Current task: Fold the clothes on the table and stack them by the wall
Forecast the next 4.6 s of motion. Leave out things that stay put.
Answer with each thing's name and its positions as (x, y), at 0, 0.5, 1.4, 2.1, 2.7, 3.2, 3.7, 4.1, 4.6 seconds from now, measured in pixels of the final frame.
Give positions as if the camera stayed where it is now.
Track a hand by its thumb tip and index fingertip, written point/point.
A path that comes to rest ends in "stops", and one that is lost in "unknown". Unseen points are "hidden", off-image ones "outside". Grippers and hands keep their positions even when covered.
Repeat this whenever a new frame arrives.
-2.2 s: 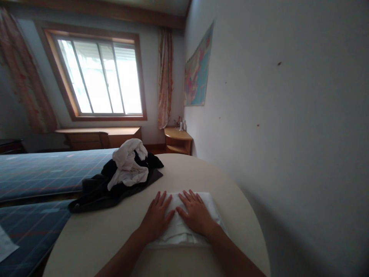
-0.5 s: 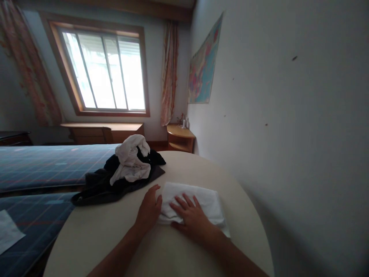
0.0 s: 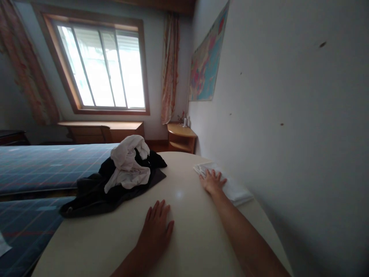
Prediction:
white T-shirt: (128, 163) (128, 163) hidden (161, 202) (171, 206) (176, 209) (172, 209) (168, 211) (171, 213)
right hand: (201, 175)/(207, 170) (203, 169)/(211, 165) (193, 199)/(195, 189) (186, 220)/(186, 194) (197, 206)/(195, 193) (201, 203)/(194, 188) (203, 190)/(202, 184) (203, 194)/(199, 181) (199, 190)/(198, 189)

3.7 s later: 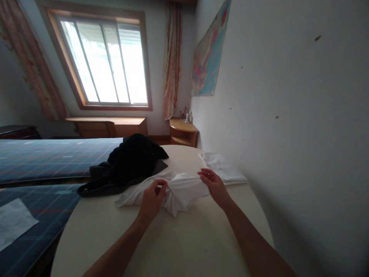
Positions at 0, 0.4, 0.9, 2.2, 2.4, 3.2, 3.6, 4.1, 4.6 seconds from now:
white T-shirt: (173, 192) (169, 193) (172, 196) (179, 199) (177, 193) (183, 207) (186, 222) stops
left hand: (166, 184)/(167, 185) (179, 207)/(183, 193) (152, 187)/(148, 177) (164, 186)/(164, 180) (158, 185)/(156, 180) (162, 184)/(156, 178) (167, 201)/(171, 183) (180, 201)/(177, 184) (167, 182)/(168, 183)
right hand: (200, 176)/(200, 171) (200, 178)/(198, 168) (197, 176)/(196, 176) (183, 192)/(180, 186) (183, 194)/(183, 183) (185, 201)/(183, 192) (184, 192)/(185, 192) (187, 185)/(186, 184) (181, 194)/(183, 178)

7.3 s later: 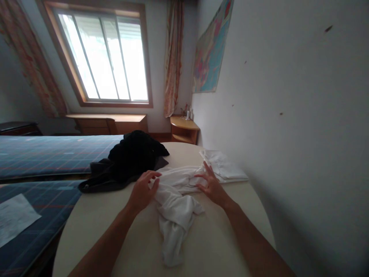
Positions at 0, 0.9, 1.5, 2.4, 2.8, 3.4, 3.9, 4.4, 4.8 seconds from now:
white T-shirt: (178, 202) (175, 187) (174, 189) (176, 189) (177, 187) (173, 181) (173, 182) (172, 182) (178, 209)
left hand: (156, 180)/(160, 176) (160, 181)/(161, 169) (164, 186)/(167, 181) (163, 191)/(164, 187) (167, 205)/(169, 205) (166, 188)/(166, 190) (166, 183)/(167, 184) (169, 195)/(171, 192) (167, 238)/(171, 232)

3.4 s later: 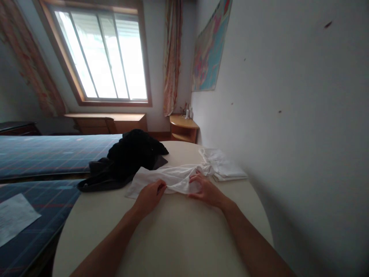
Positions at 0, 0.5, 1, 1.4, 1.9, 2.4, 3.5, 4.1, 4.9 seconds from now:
white T-shirt: (172, 180) (172, 181) (171, 180) (177, 207) (183, 219) (180, 225) (186, 235) (183, 226) (181, 216)
left hand: (165, 187)/(165, 188) (165, 182)/(166, 182) (168, 193)/(170, 190) (166, 236)/(170, 230) (158, 233)/(166, 226) (151, 197)/(155, 187) (162, 204)/(162, 207) (156, 185)/(156, 175) (159, 173)/(158, 164)
right hand: (190, 194)/(190, 183) (188, 194)/(188, 183) (197, 176)/(195, 176) (205, 219)/(204, 220) (213, 235)/(205, 227) (202, 217)/(193, 202) (203, 192)/(201, 193) (207, 190)/(202, 184) (197, 176)/(195, 166)

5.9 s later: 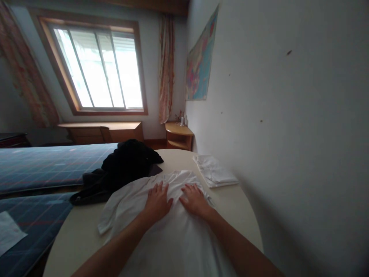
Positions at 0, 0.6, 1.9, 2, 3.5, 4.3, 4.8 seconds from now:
left hand: (169, 199)/(167, 185) (172, 200)/(172, 189) (173, 201)/(172, 189) (172, 198)/(172, 188) (185, 183)/(184, 177) (184, 182)/(188, 178) (184, 184)/(184, 176)
right hand: (180, 199)/(182, 189) (190, 191)/(185, 186) (184, 198)/(186, 187) (184, 198)/(186, 187) (206, 189)/(206, 186) (196, 194)/(194, 189) (192, 210)/(184, 201)

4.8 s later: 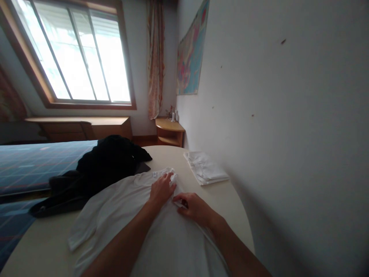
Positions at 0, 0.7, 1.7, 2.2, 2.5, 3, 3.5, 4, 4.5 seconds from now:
white T-shirt: (159, 225) (158, 227) (143, 223) (141, 219) (141, 218) (142, 222) (149, 222) (161, 211) (165, 216)
left hand: (174, 183)/(174, 175) (168, 173)/(171, 172) (168, 175)/(173, 172) (170, 165)/(170, 167) (168, 166)/(170, 166) (155, 181)/(156, 177) (162, 190)/(163, 181) (165, 174)/(166, 170) (169, 186)/(169, 177)
right hand: (181, 211)/(173, 202) (188, 211)/(186, 207) (165, 238)/(159, 229) (164, 243)/(158, 232) (163, 244)/(158, 230) (161, 227)/(157, 213) (162, 217)/(166, 195) (166, 192)/(168, 178) (185, 202)/(183, 198)

